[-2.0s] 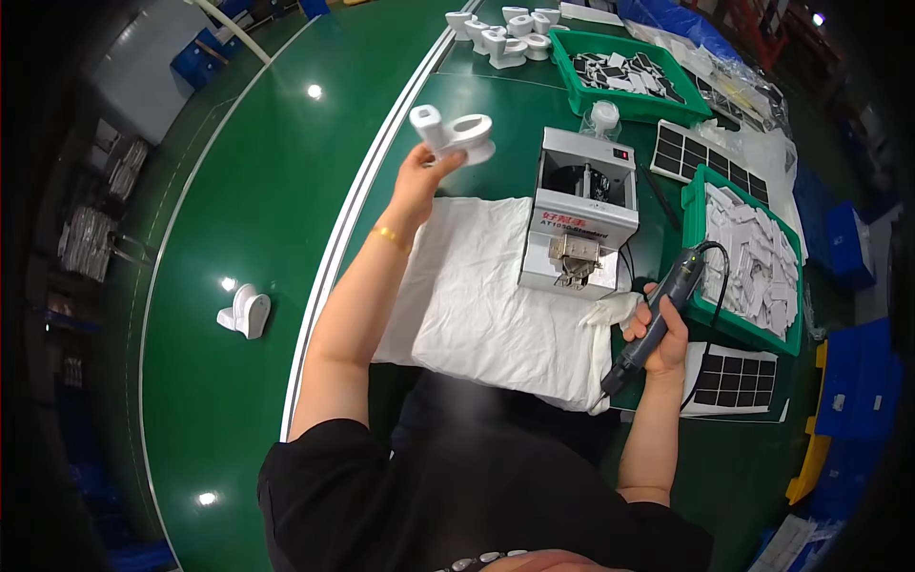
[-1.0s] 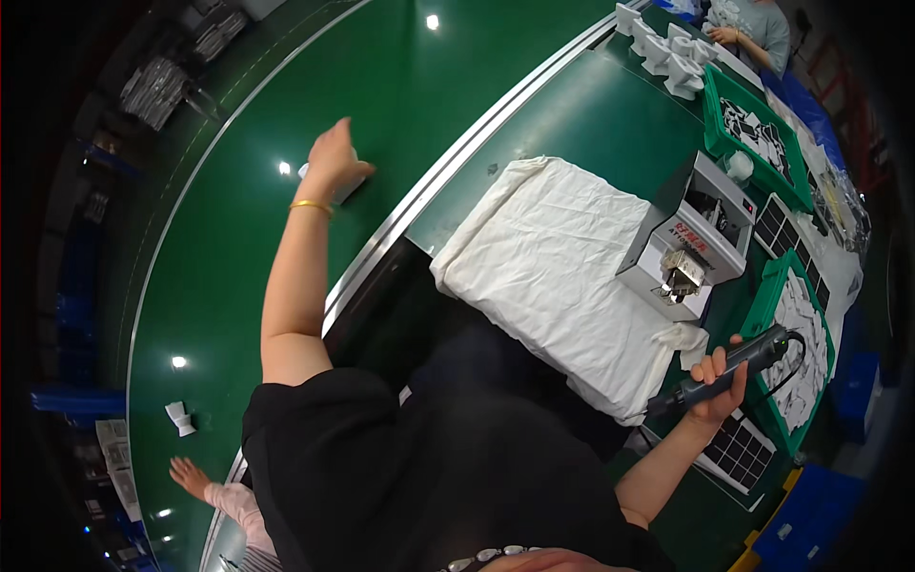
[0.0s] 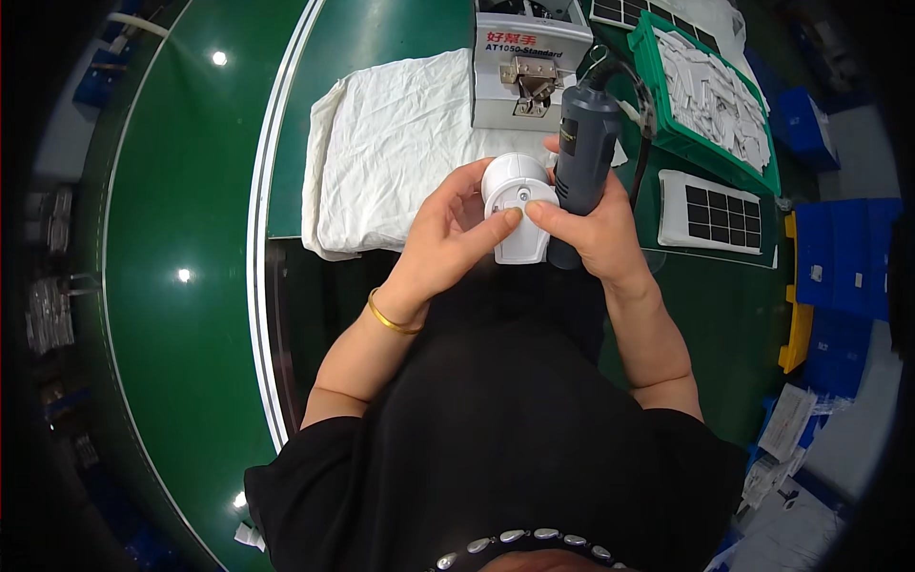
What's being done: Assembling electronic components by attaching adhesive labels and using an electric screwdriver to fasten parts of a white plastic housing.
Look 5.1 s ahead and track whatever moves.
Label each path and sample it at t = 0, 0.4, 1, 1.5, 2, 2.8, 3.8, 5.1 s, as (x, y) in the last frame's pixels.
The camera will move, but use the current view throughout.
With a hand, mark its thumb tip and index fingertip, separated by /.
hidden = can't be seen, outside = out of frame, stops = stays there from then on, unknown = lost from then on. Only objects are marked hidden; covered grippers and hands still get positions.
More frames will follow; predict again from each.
white toilet-shaped plastic housing: (519, 209) (517, 227) (522, 223) (519, 221) (515, 221) (530, 208) outside outside
white toilet-shaped plastic housing: (249, 536) (249, 536) (249, 536) (249, 536) (249, 536) (249, 536) hidden (210, 509)
dark electric screwdriver: (583, 164) (618, 167) (660, 170) (630, 147) (622, 137) (626, 133) (612, 143) (616, 133)
left hand: (518, 219)/(509, 166) (530, 284)/(511, 178) (531, 268)/(548, 224) (531, 270)/(549, 226) (532, 271)/(548, 226) (508, 264)/(536, 257) outside (246, 475)/(216, 464)
right hand: (533, 208)/(549, 144) (575, 181)/(580, 145) (594, 163)/(627, 85) (576, 146)/(595, 78) (560, 136)/(579, 67) (606, 109)/(610, 107) (598, 125)/(595, 119) (602, 92)/(601, 109)

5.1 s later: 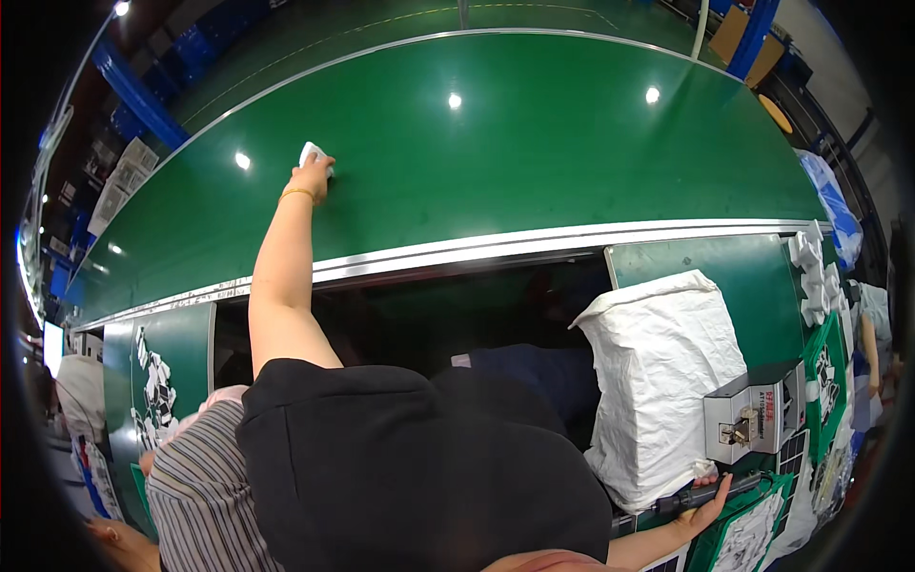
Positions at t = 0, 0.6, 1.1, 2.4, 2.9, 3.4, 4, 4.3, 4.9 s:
white toilet-shaped plastic housing: (315, 157) (692, 271) (686, 460) (654, 458) (650, 460) (646, 462) (649, 463) (651, 459) (695, 451)
dark electric screwdriver: (703, 493) (712, 513) (705, 482) (755, 495) (758, 483) (758, 474) (760, 466) (762, 471) (725, 502)
left hand: (323, 195)/(330, 159) (610, 216)/(616, 207) (670, 454)/(695, 430) (616, 468)/(661, 469) (616, 468)/(660, 469) (616, 471)/(660, 469) (618, 469)/(662, 470) (614, 468)/(659, 469) (654, 447)/(688, 420)
right hand: (732, 473)/(719, 476) (727, 501)/(738, 482) (669, 468)/(700, 458) (747, 477)/(775, 472) (750, 471)/(777, 462) (748, 477)/(777, 462) (747, 468)/(778, 453) (751, 464)/(777, 450) (740, 484)/(740, 475)

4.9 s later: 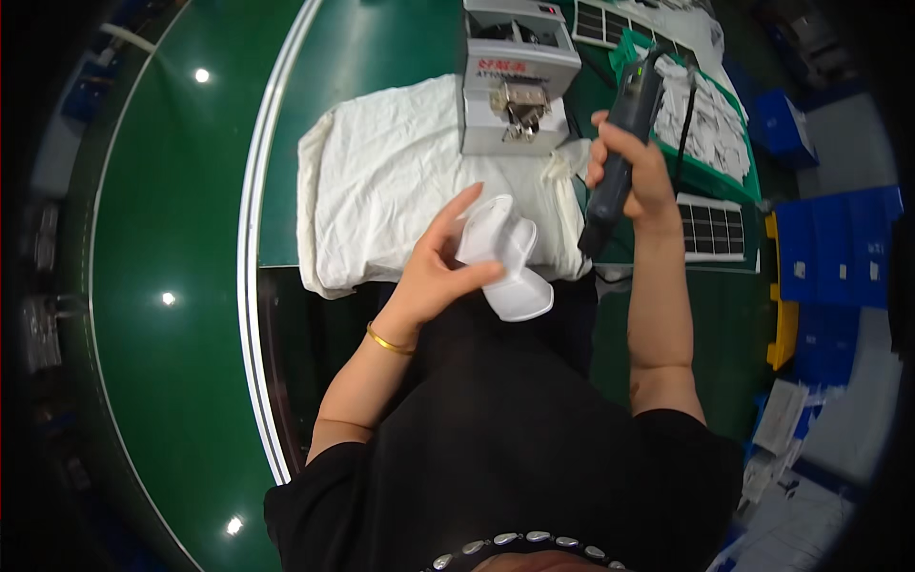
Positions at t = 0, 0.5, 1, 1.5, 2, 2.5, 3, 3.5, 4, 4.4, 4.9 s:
white toilet-shaped plastic housing: (503, 257) (378, 162) (354, 46) outside outside stops
dark electric screwdriver: (623, 154) (596, 160) (595, 157) (590, 160) (596, 151) (586, 149) (574, 161) (586, 150) stops
black adhesive pad: hidden hidden hidden hidden hidden hidden hidden hidden (681, 220) (715, 233) (716, 225)
left hand: (495, 267)/(480, 194) (345, 171)/(375, 149) (358, 75)/(348, 60) (378, 4)/(369, 8) (370, 14)/(365, 14) (337, 93)/(332, 74) (510, 198)/(518, 173) (662, 231)/(679, 216) (646, 231)/(661, 202) (690, 121)/(690, 115) (690, 128)/(687, 117)
right hand: (606, 126)/(594, 117) (587, 126)/(578, 131) (586, 132)/(572, 136) (580, 145)/(567, 144) (574, 137)/(560, 140) (557, 134)/(557, 132) (567, 132)/(581, 127) (674, 208)/(678, 200) (681, 214)/(684, 214) (704, 226)/(714, 218) (712, 231)/(719, 224)

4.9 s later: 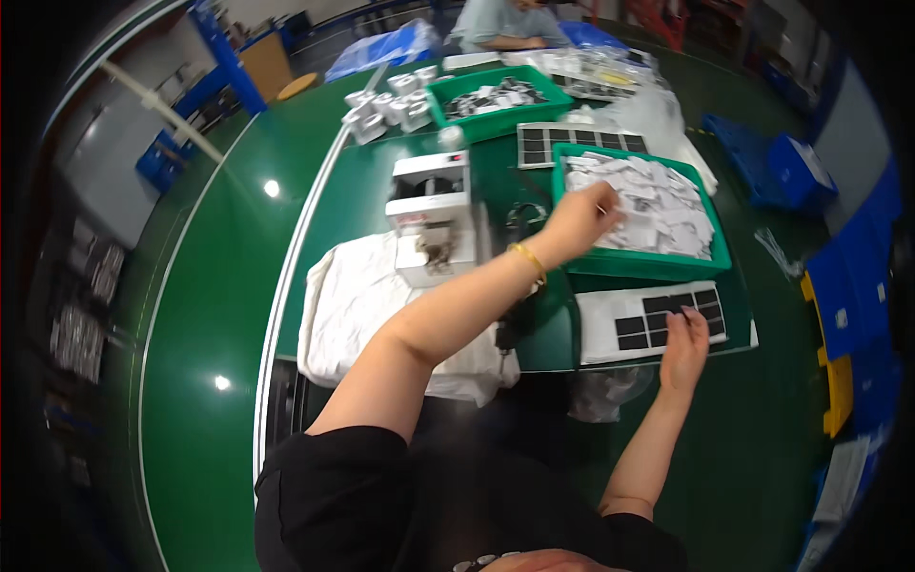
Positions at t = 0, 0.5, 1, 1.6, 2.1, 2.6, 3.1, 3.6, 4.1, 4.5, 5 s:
white plastic battery cover: (618, 217) (541, 327) (429, 328) (430, 340) (430, 341) (431, 338) (428, 330) (438, 336) (442, 342) (476, 93) hidden
black adhesive pad: (681, 312) (580, 271) (469, 259) (434, 350) (438, 349) (437, 347) (431, 340) (441, 344) (444, 348) (478, 90) hidden
left hand: (618, 221)/(614, 210) (533, 344)/(537, 318) (427, 355)/(419, 319) (423, 371)/(417, 332) (426, 370)/(418, 333) (423, 367)/(421, 336) (416, 349)/(412, 331) (422, 356)/(420, 340) (438, 356)/(440, 334) (455, 347)/(454, 308) (560, 368)/(568, 348)
right hand: (677, 319)/(685, 310) (570, 318)/(596, 273) (484, 297)/(491, 262) (434, 348)/(454, 309) (442, 348)/(457, 310) (443, 350)/(454, 317) (449, 340)/(452, 320) (460, 335)/(476, 322) (464, 345)/(467, 338) (513, 110)/(509, 120) (638, 311)/(642, 304)

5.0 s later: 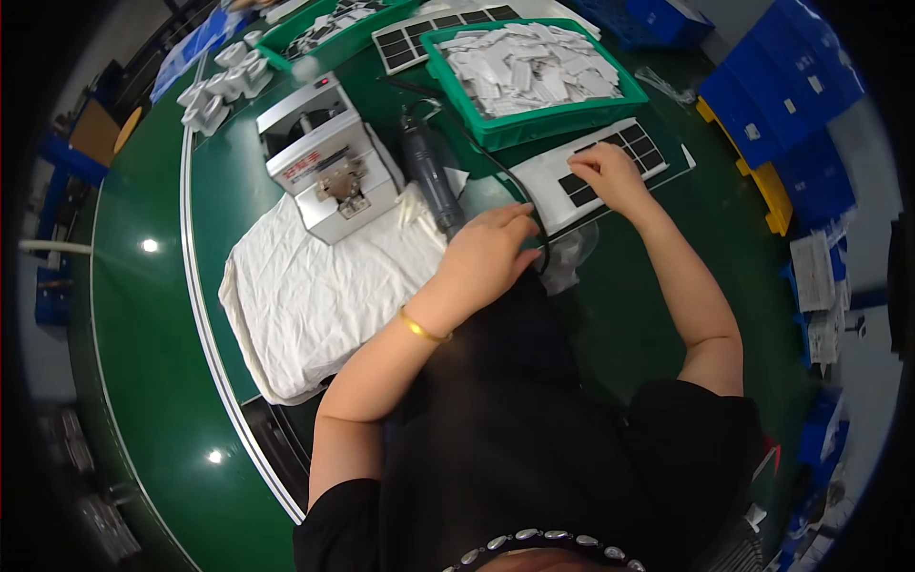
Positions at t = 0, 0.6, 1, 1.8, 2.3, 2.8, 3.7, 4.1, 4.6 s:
white plastic battery cover: hidden hidden (567, 79) (490, 191) (489, 237) (497, 243) (505, 241) (485, 235) (483, 235)
black adhesive pad: (575, 182) (575, 185) (554, 171) (491, 133) (495, 180) (513, 252) (512, 257) (487, 250) (488, 244)
left hand: (531, 252)/(529, 228) (556, 245)/(549, 204) (565, 245)/(556, 203) (485, 218)/(469, 193) (479, 256)/(468, 224) (493, 283)/(472, 241) (501, 285)/(479, 245) (472, 265)/(457, 244) (468, 266)/(453, 246)
right hand: (573, 167)/(573, 159) (587, 180)/(590, 172) (560, 92)/(565, 60) (521, 185)/(512, 141) (517, 242)/(501, 200) (517, 249)/(526, 228) (519, 255)/(527, 238) (512, 254)/(509, 238) (510, 233)/(531, 200)

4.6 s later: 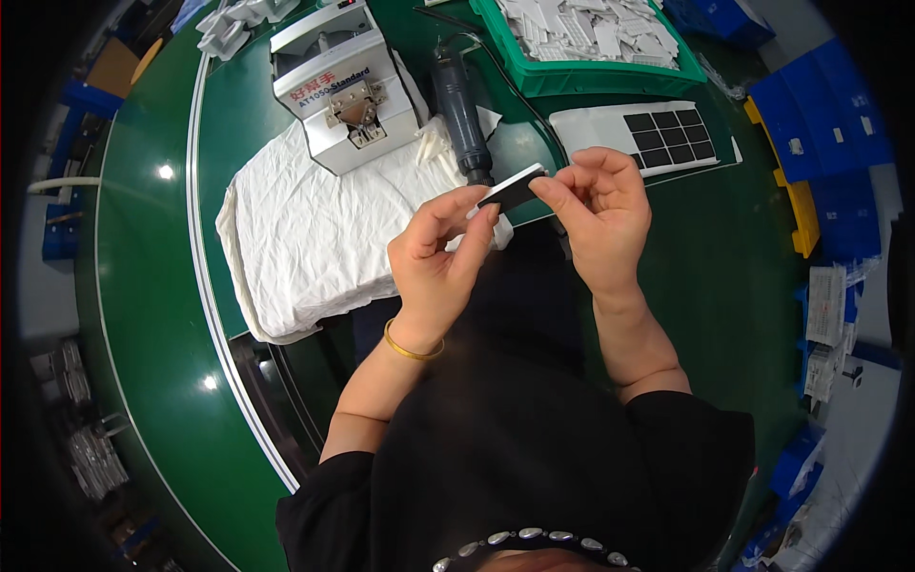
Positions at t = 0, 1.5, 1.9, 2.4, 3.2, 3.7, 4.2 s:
white plastic battery cover: hidden hidden hidden hidden (574, 26) (503, 200) (511, 197)
black adhesive pad: (633, 162) (633, 162) (633, 162) (688, 137) (613, 128) (543, 126) (523, 219)
left hand: (488, 215)/(475, 189) (546, 185)/(542, 154) (589, 178)/(605, 143) (591, 184)/(598, 144) (546, 202)/(548, 164) (496, 225)/(487, 176) (506, 236)/(482, 193)
right hand: (542, 186)/(571, 154) (595, 78)/(589, 78) (629, 171)/(635, 154) (675, 137)/(684, 125) (577, 44)/outside (526, 211)/(535, 124) (533, 214)/(543, 176)

